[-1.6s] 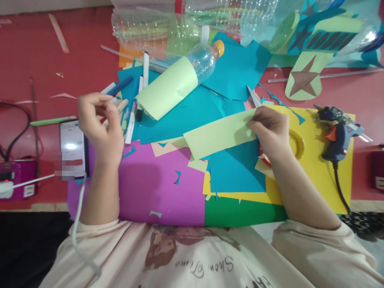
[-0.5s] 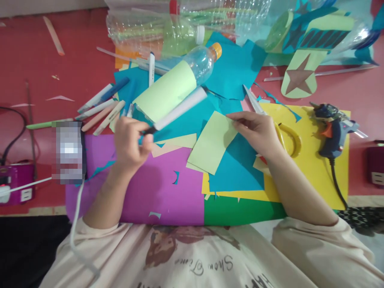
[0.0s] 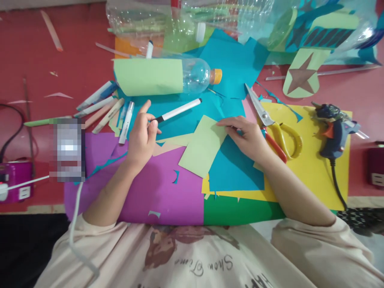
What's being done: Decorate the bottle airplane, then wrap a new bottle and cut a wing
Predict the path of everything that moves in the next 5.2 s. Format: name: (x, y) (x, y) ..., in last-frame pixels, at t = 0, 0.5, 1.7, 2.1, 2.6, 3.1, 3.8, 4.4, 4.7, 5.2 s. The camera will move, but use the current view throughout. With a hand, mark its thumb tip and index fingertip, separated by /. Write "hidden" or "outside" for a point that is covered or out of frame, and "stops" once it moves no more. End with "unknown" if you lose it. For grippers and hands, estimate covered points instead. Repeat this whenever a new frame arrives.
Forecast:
light green folded paper: (203, 146) (204, 149) (204, 149) (208, 148) (208, 149) (208, 150) (208, 151) (208, 154) stops
white marker with black tip: (179, 110) (206, 132) (248, 128) (247, 125) (242, 127) (225, 138) (256, 126) (222, 150) stops
black marker cap: (157, 120) (179, 137) (170, 130) (174, 106) stops
left hand: (156, 121)/(158, 123) (177, 138)/(180, 138) (177, 140)/(178, 123) (204, 183)/(216, 164) (202, 188)/(222, 171) (206, 185)/(220, 168) (200, 162)/(198, 133) (201, 163)/(196, 130) stops
right hand: (226, 128)/(214, 130) (207, 145)/(201, 131) (245, 126)/(230, 120) (243, 119)/(231, 113) (230, 127)/(225, 117) (212, 138)/(203, 130) (238, 119)/(232, 117) (202, 149)/(203, 147) (202, 150)/(200, 149) (202, 150)/(200, 149)

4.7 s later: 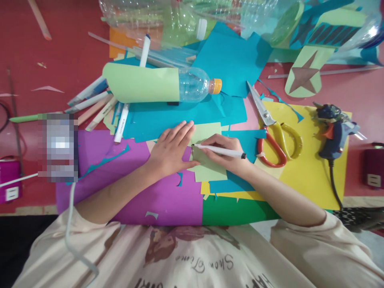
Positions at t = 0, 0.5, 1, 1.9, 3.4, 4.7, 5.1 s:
white marker with black tip: (221, 150) (220, 151) (222, 149) (221, 149) (239, 140) (250, 133) (246, 132)
right hand: (201, 150)/(200, 149) (202, 149)/(199, 149) (203, 147)/(202, 147) (203, 147)/(202, 147) (218, 134)/(220, 136) (228, 131)/(231, 137) (221, 127)/(227, 136)

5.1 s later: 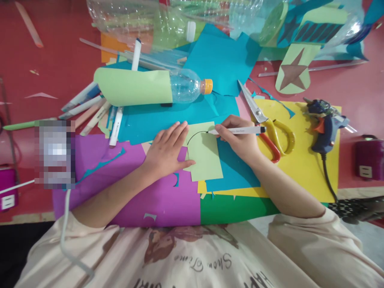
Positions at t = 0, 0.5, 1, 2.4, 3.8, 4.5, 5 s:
white marker with black tip: (238, 130) (239, 129) (239, 127) (237, 129) (229, 126) (225, 133) (222, 138)
black marker cap: (166, 105) (166, 105) (166, 105) (166, 105) (167, 111) (180, 135) (181, 138)
right hand: (214, 126)/(221, 135) (216, 125)/(222, 135) (218, 124)/(225, 135) (216, 124)/(221, 133) (228, 120)/(212, 124) (218, 137)/(214, 131) (213, 138)/(206, 136)

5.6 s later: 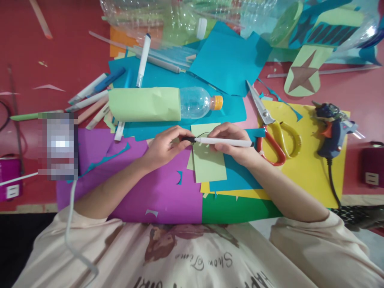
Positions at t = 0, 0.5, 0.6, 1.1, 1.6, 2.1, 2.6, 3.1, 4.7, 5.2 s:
light green folded paper: (209, 154) (209, 154) (209, 154) (209, 154) (209, 154) (209, 154) (208, 154) (206, 162) (200, 153) (197, 149)
white marker with black tip: (223, 142) (213, 138) (213, 138) (209, 142) (208, 142) (255, 104) (243, 89) stops
black marker cap: (188, 138) (184, 137) (183, 137) (182, 139) (182, 138) (232, 90) (242, 67) stops
orange-capped bottle wrapped in green paper: (166, 104) (166, 104) (166, 104) (166, 104) (167, 101) (166, 96) (164, 37) (164, 37) (164, 37) (169, 100)
left hand: (192, 143)/(193, 139) (187, 140)/(188, 136) (185, 142)/(189, 135) (194, 156)/(184, 109) (187, 162)/(188, 111) (149, 112)/(164, 119) (164, 118)/(169, 97) (165, 118)/(170, 95) (201, 159)/(202, 155) unknown
right hand: (213, 146)/(212, 140) (217, 139)/(208, 135) (213, 139)/(207, 136) (212, 143)/(208, 138) (210, 143)/(209, 142) (269, 108)/(265, 110) (210, 136)/(214, 125) (209, 144)/(215, 138) (218, 131)/(219, 126) (211, 114)/(205, 97)

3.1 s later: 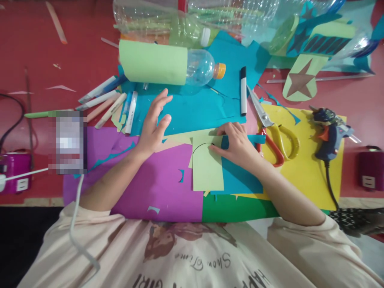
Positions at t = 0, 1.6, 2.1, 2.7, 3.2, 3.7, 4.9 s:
light green folded paper: (208, 162) (202, 152) (199, 148) (196, 144) (194, 141) (196, 144) (196, 148)
orange-capped bottle wrapped in green paper: (172, 65) (172, 65) (173, 103) (235, 64) (229, 63) stops
left hand: (170, 119)/(175, 98) (203, 157)/(204, 155) unknown
right hand: (210, 145)/(216, 139) (219, 132)/(221, 127) (213, 117)/(207, 100) (228, 109)/(242, 88) (208, 131)/(206, 127) (204, 134)/(207, 141) (206, 133)/(214, 143)

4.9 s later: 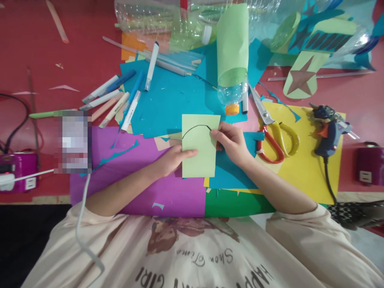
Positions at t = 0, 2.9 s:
light green folded paper: (200, 146) (191, 141)
scissors with red and yellow handles: (268, 122) (232, 166)
left hand: (202, 152)/(204, 150) (192, 146)/(193, 147)
right hand: (209, 130)/(216, 140) (240, 182)/(224, 179)

